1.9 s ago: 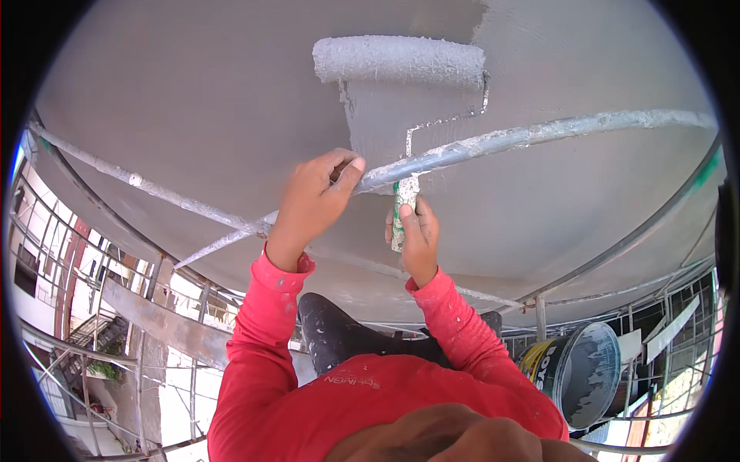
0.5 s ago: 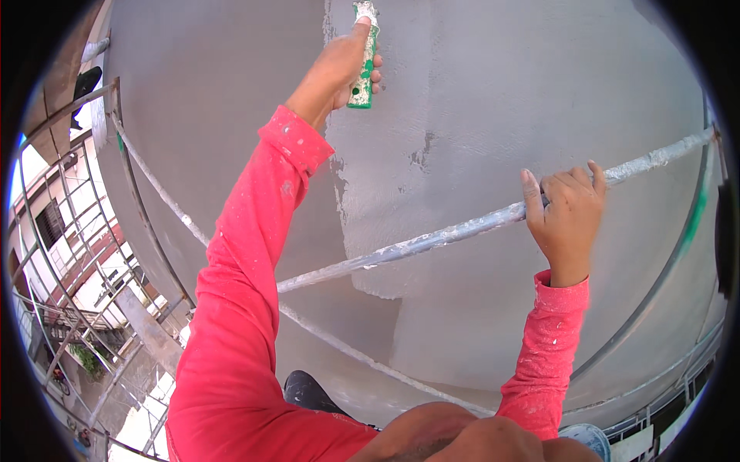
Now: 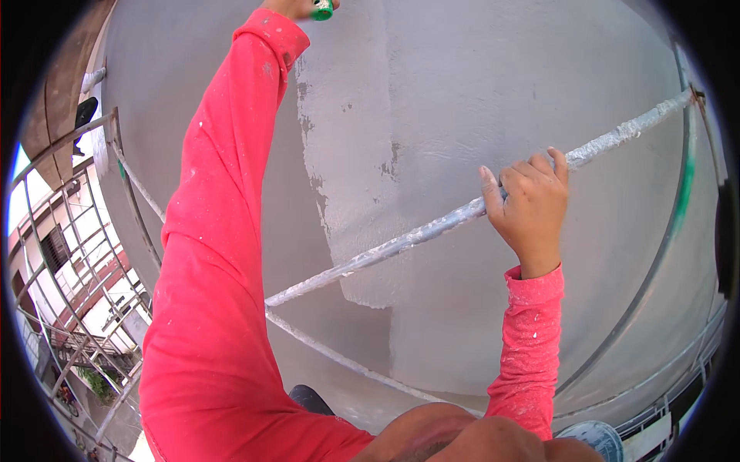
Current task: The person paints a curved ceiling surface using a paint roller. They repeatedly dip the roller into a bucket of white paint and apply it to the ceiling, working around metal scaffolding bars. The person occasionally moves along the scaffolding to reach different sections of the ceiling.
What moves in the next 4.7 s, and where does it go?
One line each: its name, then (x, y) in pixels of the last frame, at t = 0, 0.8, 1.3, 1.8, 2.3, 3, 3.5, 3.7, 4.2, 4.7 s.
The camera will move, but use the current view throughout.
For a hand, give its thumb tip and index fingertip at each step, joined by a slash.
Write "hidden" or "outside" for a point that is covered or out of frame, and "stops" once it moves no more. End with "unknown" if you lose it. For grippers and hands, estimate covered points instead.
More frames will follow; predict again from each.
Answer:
paint roller with green handle: (323, 9) (344, 18) (344, 36) (344, 58) (337, 19) (332, 84) (350, 154) (351, 91) (362, 13) (359, 83)
left hand: outside outside/(351, 10) (354, 72)/(363, 99) (350, 77)/(364, 104) (347, 26)/(356, 53) (334, 31)/(341, 56) (355, 179)/(350, 213) (358, 116)/(354, 153) outside (376, 12)/(376, 35)

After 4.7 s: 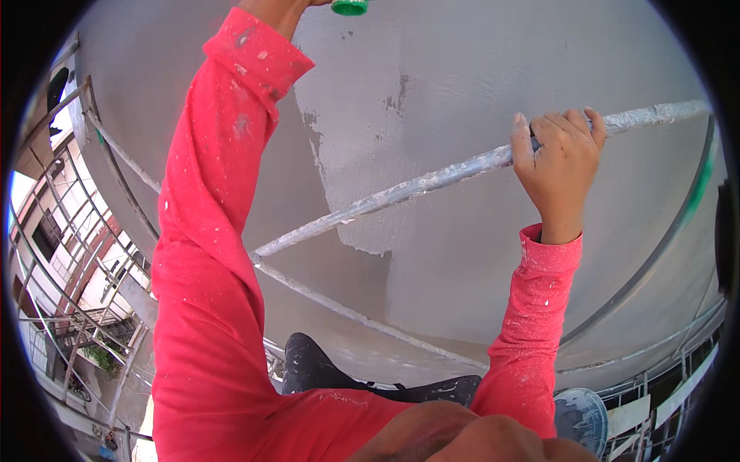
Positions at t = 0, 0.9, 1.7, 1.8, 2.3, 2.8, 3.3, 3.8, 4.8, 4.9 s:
paint roller with green handle: (349, 6) (394, 126) (398, 173) (394, 178) (375, 306) (413, 341) (390, 319) (370, 297) (396, 309) (394, 310)
left hand: outside (399, 163)/(385, 188) (324, 229)/(315, 225) (325, 230)/(316, 225) (329, 238)/(312, 237) (330, 241)/(307, 240) (264, 243)/(248, 232) (266, 236)/(260, 249) (273, 231)/(274, 244) (272, 231)/(274, 244)
right hand: (521, 116)/(534, 140) (382, 223)/(385, 207) (379, 232)/(377, 238) (377, 234)/(375, 239) (357, 334)/(357, 342) (387, 378)/(392, 378) (388, 366)/(388, 366) (386, 309)/(382, 317) (405, 293)/(405, 297) (402, 295)/(401, 301)

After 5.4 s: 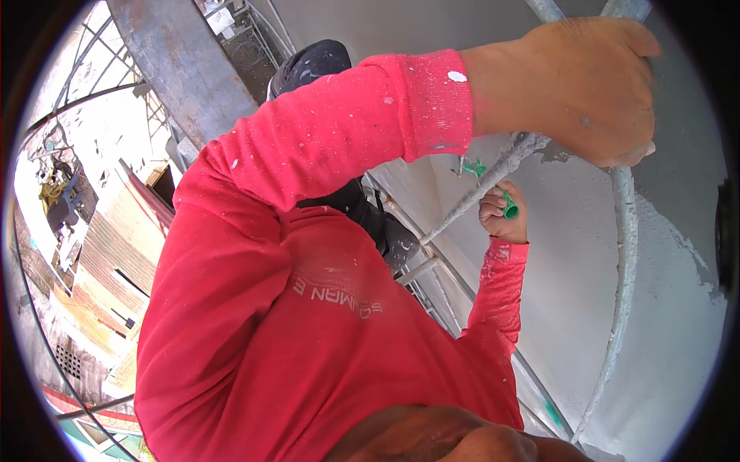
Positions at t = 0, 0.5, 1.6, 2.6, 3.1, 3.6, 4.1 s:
paint roller with green handle: (469, 167) (577, 291) (465, 169) (560, 250) (672, 310) (688, 299) (679, 311)
left hand: (625, 121)/(599, 105) (618, 125)/(595, 111) (632, 130)/(603, 110) (620, 105)/(590, 81) (620, 92)/(587, 66) (672, 288)/(671, 254) (654, 314)/(650, 277)
right hand: (500, 181)/(491, 182) (588, 357)/(571, 342) (494, 179)/(487, 183) (521, 252)/(513, 235) (651, 293)/(640, 275) (665, 279)/(658, 260) (655, 286)/(655, 268)

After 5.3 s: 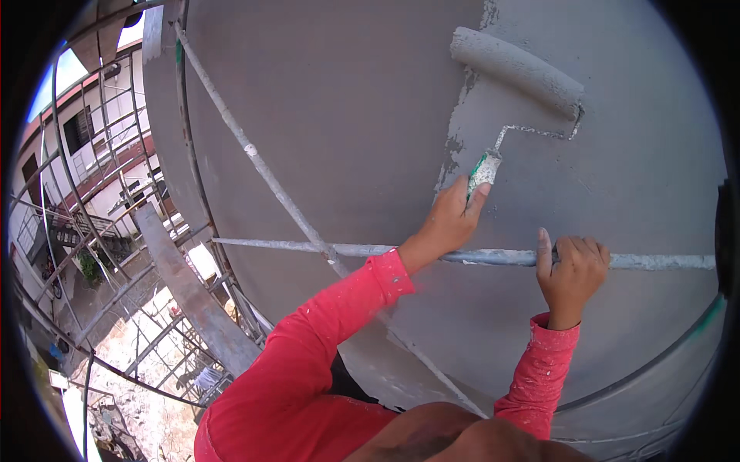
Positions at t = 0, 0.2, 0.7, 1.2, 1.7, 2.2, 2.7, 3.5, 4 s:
paint roller with green handle: (496, 147) (506, 116) outside (484, 28) (460, 156) (455, 20) (428, 32) (428, 118) outside
left hand: (487, 185)/(474, 194) (499, 155)/(486, 167) outside/(529, 18) outside/(503, 10) (457, 184)/(439, 213) outside/(476, 5) outside/(451, 11) (422, 144)/(402, 176) outside

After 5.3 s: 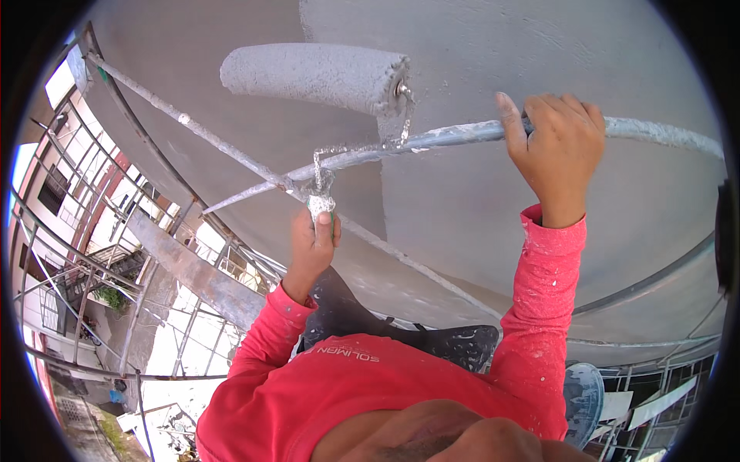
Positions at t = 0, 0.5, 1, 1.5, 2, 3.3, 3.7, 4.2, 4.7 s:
paint roller with green handle: (319, 179) (397, 291) (366, 219) (357, 188) (351, 199) (440, 289) (447, 262) (433, 174) (416, 248)
left hand: (329, 214)/(335, 220) (377, 305)/(368, 289) (365, 248)/(362, 248) (358, 220)/(354, 223) (355, 228)/(349, 232) (417, 307)/(419, 290) (330, 189)/(315, 176) (334, 168)/(329, 168) (333, 166)/(329, 168)
right hand: (504, 95)/(533, 121) (508, 100)/(537, 119) (511, 98)/(542, 128) (513, 99)/(541, 121) (508, 100)/(538, 122) (409, 298)/(417, 282) (433, 290)/(433, 286) (422, 199)/(417, 199) (405, 269)/(398, 277)

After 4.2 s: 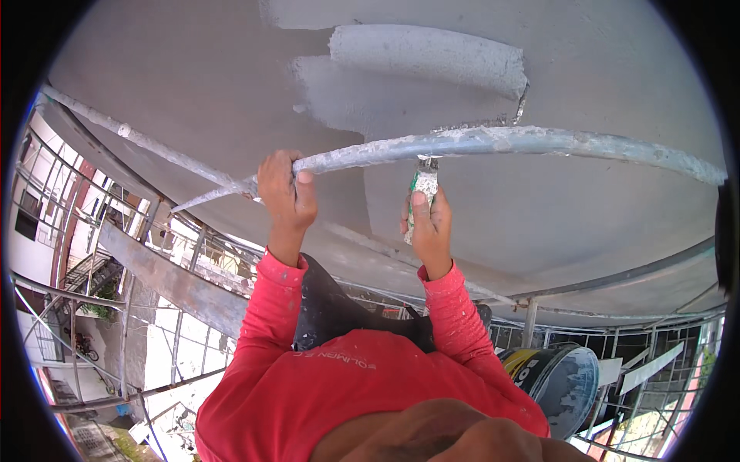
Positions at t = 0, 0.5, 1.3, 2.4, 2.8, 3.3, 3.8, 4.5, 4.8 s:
paint roller with green handle: (428, 162) (408, 239) (428, 184) (534, 338) (576, 435) (557, 402) (552, 400) stops
left hand: (309, 167)/(302, 164) (307, 164)/(302, 164) (292, 160)/(294, 160) (297, 143)/(296, 162) (276, 159)/(274, 154) (271, 149)/(267, 149) (265, 142)/(260, 156) (269, 145)/(267, 155) (266, 146)/(268, 155)
right hand: (417, 193)/(409, 191) (397, 264)/(390, 272) (410, 220)/(400, 226) (491, 350)/(495, 349) (546, 448)/(544, 445) (561, 404)/(558, 409) (557, 402)/(553, 408) stops

